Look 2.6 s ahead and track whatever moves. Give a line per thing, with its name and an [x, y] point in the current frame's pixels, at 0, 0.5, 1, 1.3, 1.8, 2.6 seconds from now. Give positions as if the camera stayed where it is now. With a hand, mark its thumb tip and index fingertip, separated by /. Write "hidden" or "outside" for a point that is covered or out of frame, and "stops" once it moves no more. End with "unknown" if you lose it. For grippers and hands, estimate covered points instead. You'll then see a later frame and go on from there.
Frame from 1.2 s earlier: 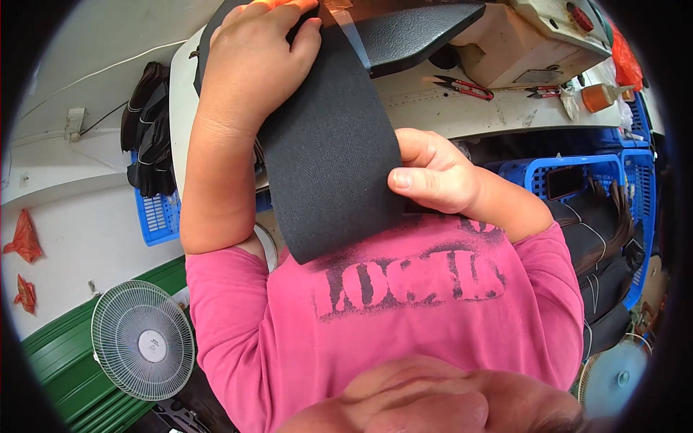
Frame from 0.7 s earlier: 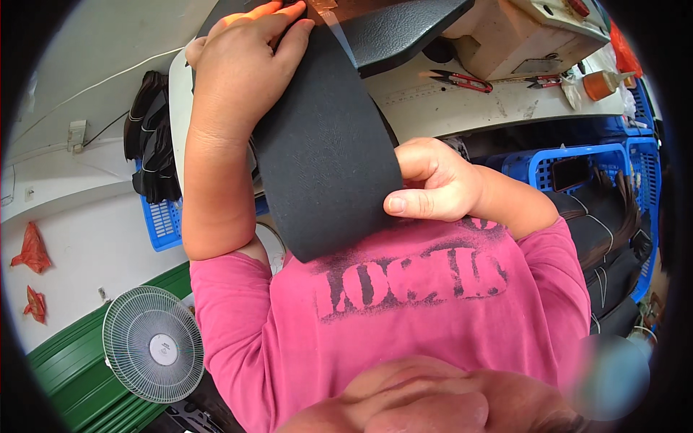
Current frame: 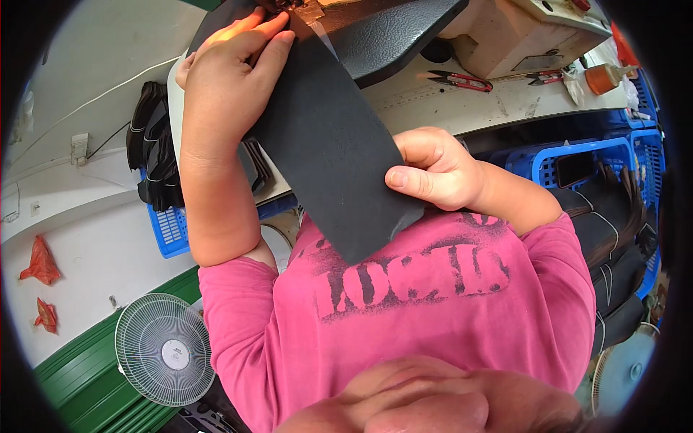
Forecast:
long black leather strip: [314, 121] [297, 62] [260, 42] [253, 19] [223, 50] [220, 164]
left hand: [287, 37]/[274, 31] [316, 74]/[282, 43] [281, 49]/[259, 22] [259, 23]/[248, 11] [227, 70]/[215, 46] [169, 119]/[162, 109]
right hand: [385, 175]/[377, 185] [365, 116]/[349, 138] [359, 118]/[335, 131] [365, 122]/[342, 131] [352, 139]/[330, 143] [249, 186]/[220, 148]

